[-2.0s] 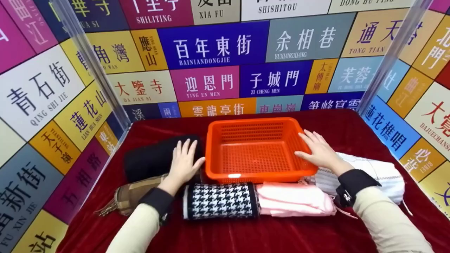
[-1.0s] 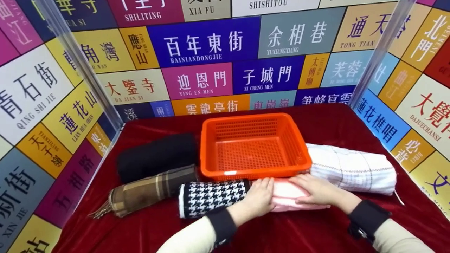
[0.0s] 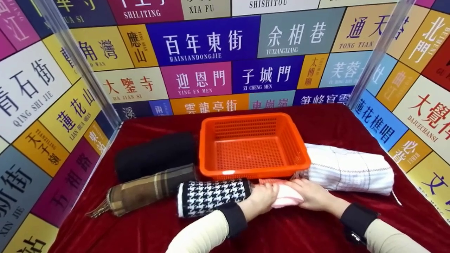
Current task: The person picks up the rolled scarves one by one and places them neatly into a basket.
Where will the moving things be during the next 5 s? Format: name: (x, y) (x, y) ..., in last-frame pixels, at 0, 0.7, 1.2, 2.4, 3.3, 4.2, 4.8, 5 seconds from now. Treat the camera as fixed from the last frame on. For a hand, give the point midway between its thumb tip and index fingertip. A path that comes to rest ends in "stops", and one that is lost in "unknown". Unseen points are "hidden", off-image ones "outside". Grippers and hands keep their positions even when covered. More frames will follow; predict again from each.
rolled pink scarf: (288, 194) (289, 187) (267, 145) (237, 150) (244, 146) stops
left hand: (276, 190) (277, 185) (257, 142) (230, 146) (207, 170) (204, 195) (202, 194) (203, 192)
right hand: (293, 189) (294, 180) (278, 139) (249, 147) (257, 160) (239, 191) (240, 190) (241, 189)

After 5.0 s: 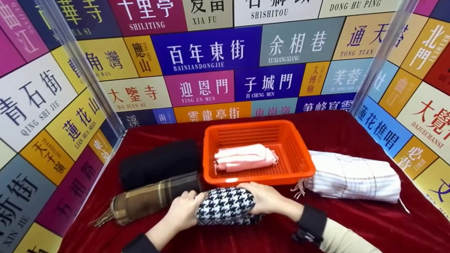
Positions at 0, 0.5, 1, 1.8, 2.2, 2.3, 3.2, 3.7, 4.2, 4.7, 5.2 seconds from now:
rolled houndstooth scarf: (226, 206) (237, 194) (257, 184) (264, 159) (261, 161) (261, 161) (257, 168) stops
left hand: (207, 200) (212, 191) (227, 179) (243, 154) (242, 158) (242, 161) (241, 167) (241, 165) (259, 185) (255, 196) (253, 197)
right hand: (246, 197) (258, 187) (281, 175) (285, 151) (282, 154) (282, 155) (280, 162) (285, 154) (344, 152) (347, 172) (348, 169)

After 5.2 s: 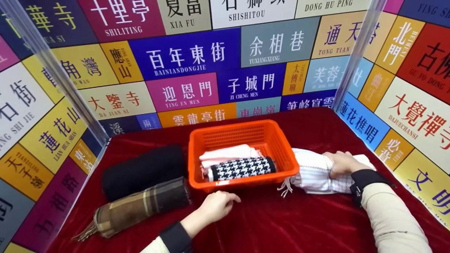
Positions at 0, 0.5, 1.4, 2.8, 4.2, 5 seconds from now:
rolled white checked scarf: (333, 172) (334, 171) (335, 143) (239, 216) (242, 216) (240, 203)
left hand: (239, 198) (235, 200) (231, 199) (235, 197) (224, 212) (218, 193)
right hand: (330, 165) (333, 161) (339, 134) (241, 200) (265, 200) (265, 187)

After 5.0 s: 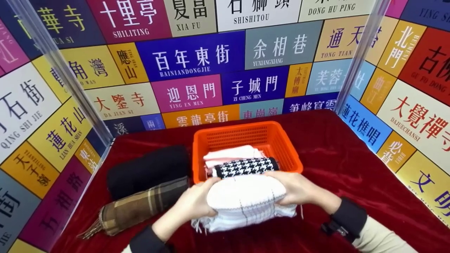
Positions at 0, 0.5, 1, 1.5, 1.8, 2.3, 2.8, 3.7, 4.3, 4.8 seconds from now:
rolled white checked scarf: (245, 202) (239, 165) (237, 149) stops
left hand: (223, 192) (216, 153) (218, 141) (219, 142) (222, 141) (221, 145) (219, 145) (152, 197) (140, 203) (140, 200)
right hand: (270, 186) (266, 149) (261, 137) (260, 134) (261, 131) (261, 134) (262, 133) (273, 189) (278, 189) (281, 189)

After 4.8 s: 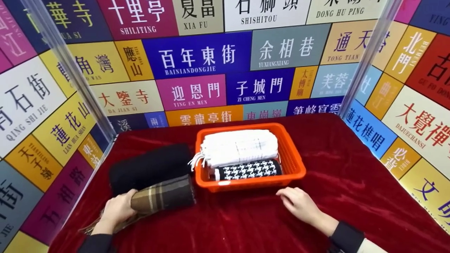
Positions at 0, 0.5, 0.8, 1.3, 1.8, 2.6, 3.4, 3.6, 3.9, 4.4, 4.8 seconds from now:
rolled brown plaid scarf: (148, 200) (160, 199) (200, 211) (245, 206) (249, 204) (248, 203) (246, 205) (247, 206) (247, 205) (249, 192) (246, 161)
left hand: (141, 198) (152, 193) (187, 198) (234, 199) (241, 196) (233, 197) (228, 205) (226, 206) (225, 203) (222, 190) (222, 160)
right hand: (283, 191) (286, 189) (286, 189) (285, 181) (271, 198) (273, 197) (275, 199) (275, 199) (276, 199) (283, 184) (281, 155)

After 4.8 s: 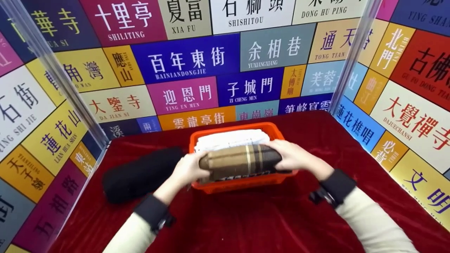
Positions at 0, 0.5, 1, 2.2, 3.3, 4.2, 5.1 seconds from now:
rolled black scarf: (143, 174) (143, 174) (143, 174) (143, 174) (145, 174) (141, 171) (177, 150)
left hand: (215, 161) (220, 161) (227, 165) (157, 154) (147, 172) (137, 164) (167, 146)
right hand: (272, 153) (264, 152) (260, 159) (272, 176) (270, 205) (278, 202) (276, 203)

